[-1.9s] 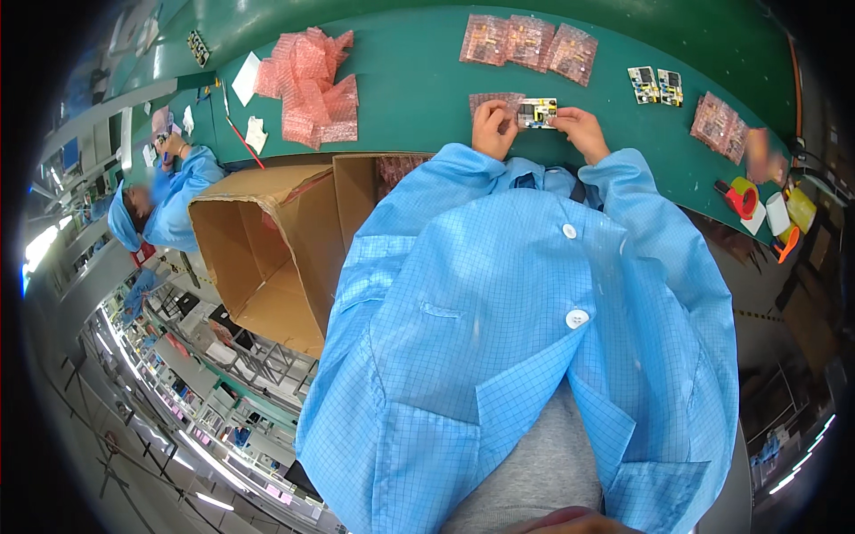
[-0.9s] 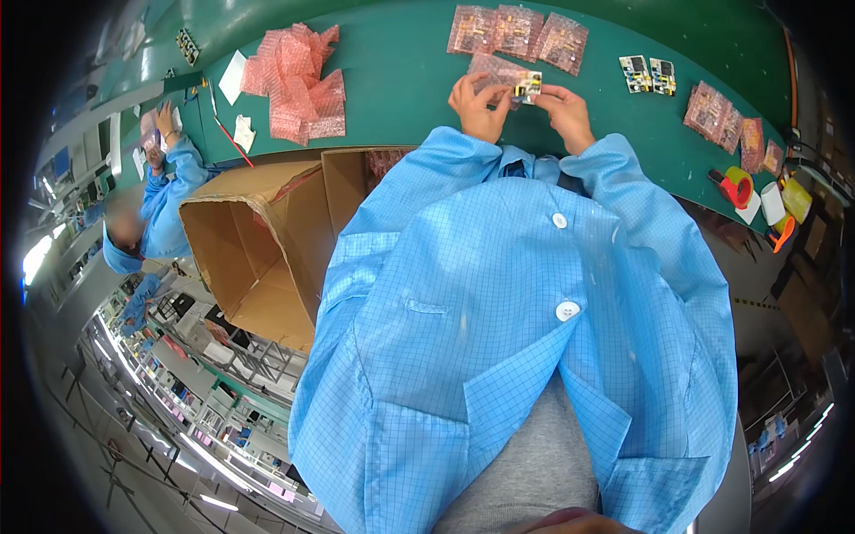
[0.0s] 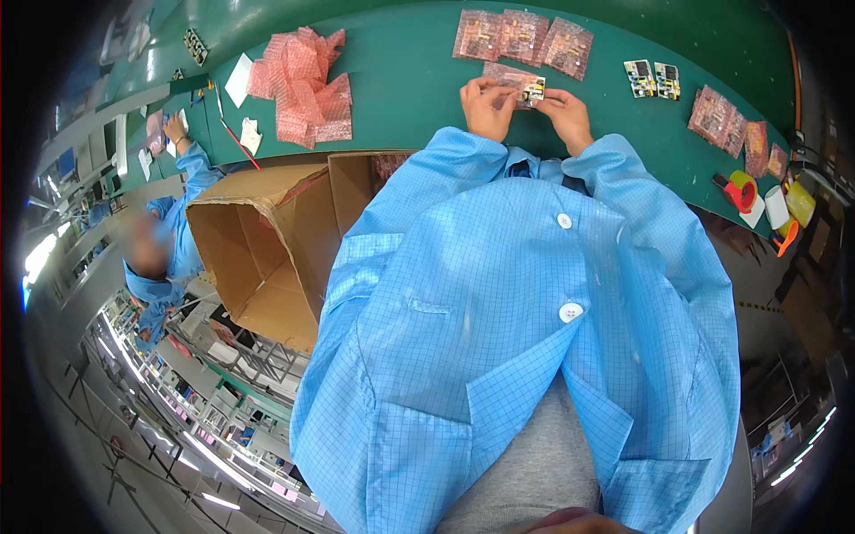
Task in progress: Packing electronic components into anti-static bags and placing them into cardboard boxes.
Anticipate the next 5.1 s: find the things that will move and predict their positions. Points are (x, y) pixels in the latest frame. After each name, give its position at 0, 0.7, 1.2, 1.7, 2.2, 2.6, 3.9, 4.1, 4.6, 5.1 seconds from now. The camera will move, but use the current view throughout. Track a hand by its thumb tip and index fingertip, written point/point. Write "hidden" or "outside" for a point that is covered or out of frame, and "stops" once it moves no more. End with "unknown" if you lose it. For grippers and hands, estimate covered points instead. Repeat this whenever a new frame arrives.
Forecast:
small circuit board: (528, 91) (506, 96) (492, 110) (486, 90) hidden hidden hidden hidden hidden hidden
pink anti-static bubble bag: (509, 83) (491, 94) (489, 109) (485, 89) (466, 78) (456, 55) (441, 34) stops
small circuit board: (640, 79) (640, 79) (640, 79) (640, 79) (640, 79) (640, 79) (628, 78) (606, 92) (586, 108) (611, 116)
pink anti-static bubble bag: hidden hidden hidden hidden hidden hidden (346, 110) (481, 104) (507, 96) (531, 102)
left hand: (513, 98)/(511, 93) (468, 90)/(487, 82) (503, 107)/(507, 96) (510, 105)/(509, 93) (471, 81)/(497, 82) (449, 64)/(443, 60) (382, 109)/(372, 110) (484, 128)/(478, 114) (518, 118)/(513, 87) (538, 116)/(533, 103)
right hand: (534, 100)/(540, 95) (532, 103)/(528, 95) (523, 115)/(516, 106) (506, 96)/(506, 86) (492, 84)/(494, 84) (473, 52)/(484, 49) (621, 96)/(647, 88) (600, 114)/(626, 96) (572, 125)/(600, 108) (607, 131)/(611, 118)

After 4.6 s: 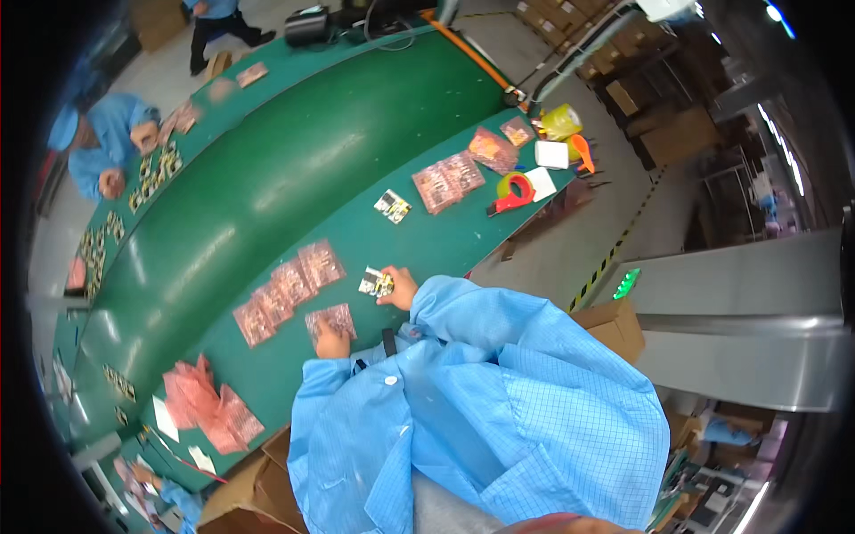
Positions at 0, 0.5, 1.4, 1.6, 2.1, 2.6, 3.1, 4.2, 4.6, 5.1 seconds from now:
small circuit board: (377, 283) (392, 273) (373, 306) (377, 304) (384, 295) (352, 305) (344, 309) stops
left hand: (348, 330)/(328, 313) (356, 319)/(346, 313) (346, 334)/(334, 324) (344, 329)/(339, 327) (332, 336)/(319, 330) (338, 329)/(334, 328) (339, 330)/(335, 331) (337, 326)/(333, 325) stops
right hand: (381, 303)/(386, 272) (399, 284)/(396, 271) (387, 313)/(383, 297) (389, 311)/(385, 296) (396, 301)/(392, 289) (367, 306)/(362, 289) (359, 307)/(352, 291) (355, 314)/(350, 299) stops

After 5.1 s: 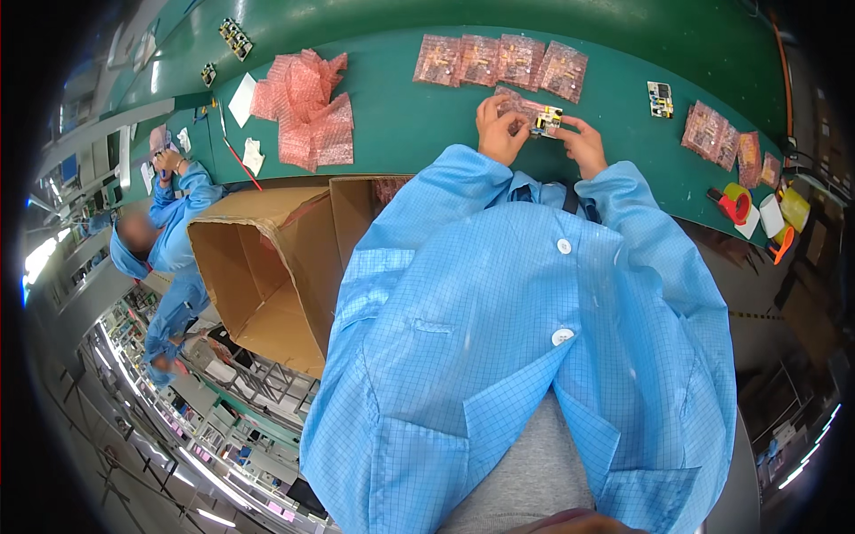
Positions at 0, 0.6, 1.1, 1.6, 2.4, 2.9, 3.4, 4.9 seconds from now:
small circuit board: (545, 121) (539, 123) (536, 124) (522, 120) (508, 125) (493, 134) (470, 138) (472, 114)
pink anti-static bubble bag: (518, 108) (517, 116) (517, 120) (496, 114) (482, 123) (478, 136) (466, 138) (466, 112)
left hand: (525, 127)/(523, 123) (524, 127)/(522, 123) (523, 129)/(523, 123) (510, 136)/(513, 129) (492, 141)/(489, 134) (487, 142)/(485, 136) (418, 127)/(460, 118) (461, 118)/(457, 110)
right hand: (550, 134)/(559, 124) (547, 137)/(552, 119) (546, 134)/(549, 122) (532, 131)/(539, 122) (518, 140)/(521, 128) (502, 142)/(503, 130) (495, 140)/(491, 130) (489, 121)/(493, 98)

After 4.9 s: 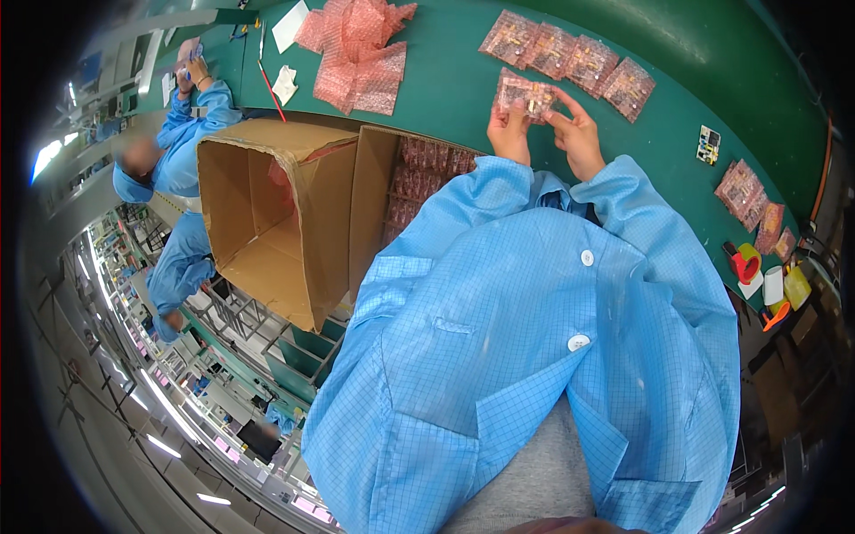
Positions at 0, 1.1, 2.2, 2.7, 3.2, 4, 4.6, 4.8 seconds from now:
small circuit board: (529, 100) (535, 99) (542, 126) (548, 111) hidden hidden hidden hidden
pink anti-static bubble bag: (524, 97) (535, 98) (549, 121) (550, 110) (520, 41) (527, 34) (552, 47) (548, 46)
circuit board in pink bubble bag: (628, 89) (628, 89) (628, 89) (628, 89) (627, 84) (623, 85) (591, 66) (592, 68)
left hand: (517, 102)/(514, 92) (517, 105)/(519, 99) (524, 100)/(552, 103) (548, 122)/(525, 81) (525, 67)/(505, 40) (539, 54)/(506, 34) (578, 67)/(530, 38) (573, 62)/(520, 34)
right hand: (546, 112)/(553, 92) (544, 101)/(552, 99) (561, 123)/(567, 126) (571, 123)/(580, 122) (613, 85)/(632, 88) (616, 86)/(634, 94) (582, 73)/(598, 73) (622, 98)/(632, 98)

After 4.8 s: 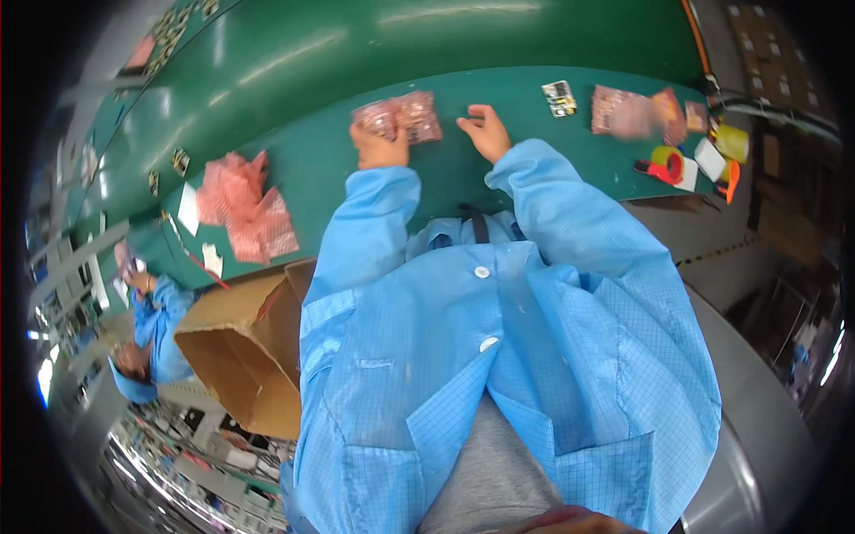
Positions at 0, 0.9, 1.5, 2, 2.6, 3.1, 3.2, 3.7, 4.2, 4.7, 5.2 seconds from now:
stack of pink bagged circuit boards: (623, 113) (614, 117) (553, 171) (503, 229) (411, 360) (436, 339) (435, 335) (432, 340) (421, 344) stops
left hand: (403, 121)/(352, 125) (611, 128)/(583, 110) (537, 178)/(523, 164) (493, 250)/(485, 218) (408, 366)/(395, 358) (426, 347)/(418, 343) (429, 343)/(419, 340) (431, 341)/(413, 335) (443, 345)/(428, 341) (449, 335)/(443, 332) (394, 245)/(384, 240)
right hand: (463, 118)/(474, 110) (621, 123)/(622, 118) (570, 178)/(559, 154) (522, 213)/(513, 196) (416, 353)/(416, 337) (453, 333)/(460, 329) (449, 330)/(455, 327) (442, 333)/(446, 330) (430, 354)/(431, 356) (452, 279)/(450, 283) (452, 100)/(460, 97)

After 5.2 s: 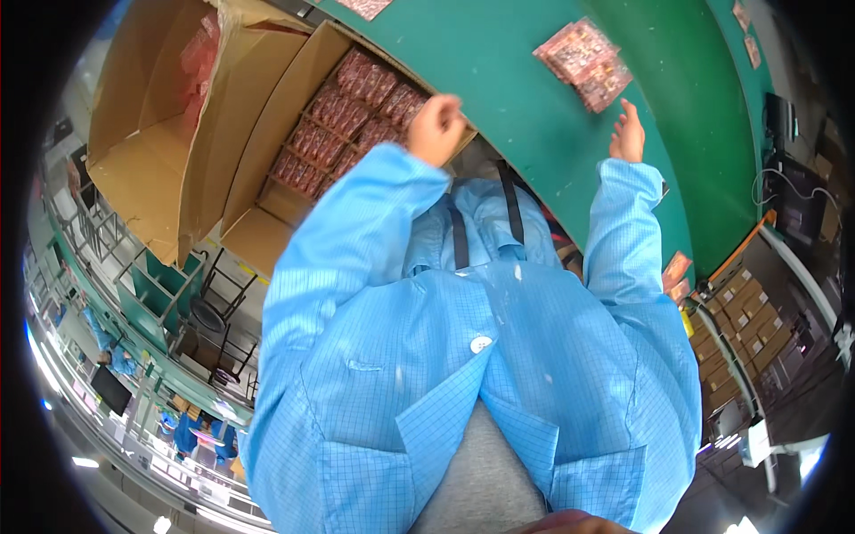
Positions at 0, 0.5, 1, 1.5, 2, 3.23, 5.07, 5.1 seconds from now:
pink anti-static bubble bag: (573, 51) (570, 42) (498, 73) (412, 217) (355, 253) hidden hidden hidden
circuit board in pink bubble bag: (604, 83) (604, 79) (594, 103) (446, 208) (369, 242) hidden hidden hidden
left hand: (458, 116)/(454, 104) (581, 63)/(550, 29) (497, 76)/(516, 63) (414, 216)/(421, 194) (357, 268)/(351, 232) (300, 184)/(293, 176) (295, 206)/(284, 201) (296, 205)/(285, 200)
right hand: (623, 105)/(620, 108) (595, 69)/(591, 58) (591, 100)/(575, 78) (438, 216)/(442, 184) (369, 256)/(370, 219) (301, 196)/(308, 201) (475, 52)/(513, 32) (477, 53)/(514, 33)

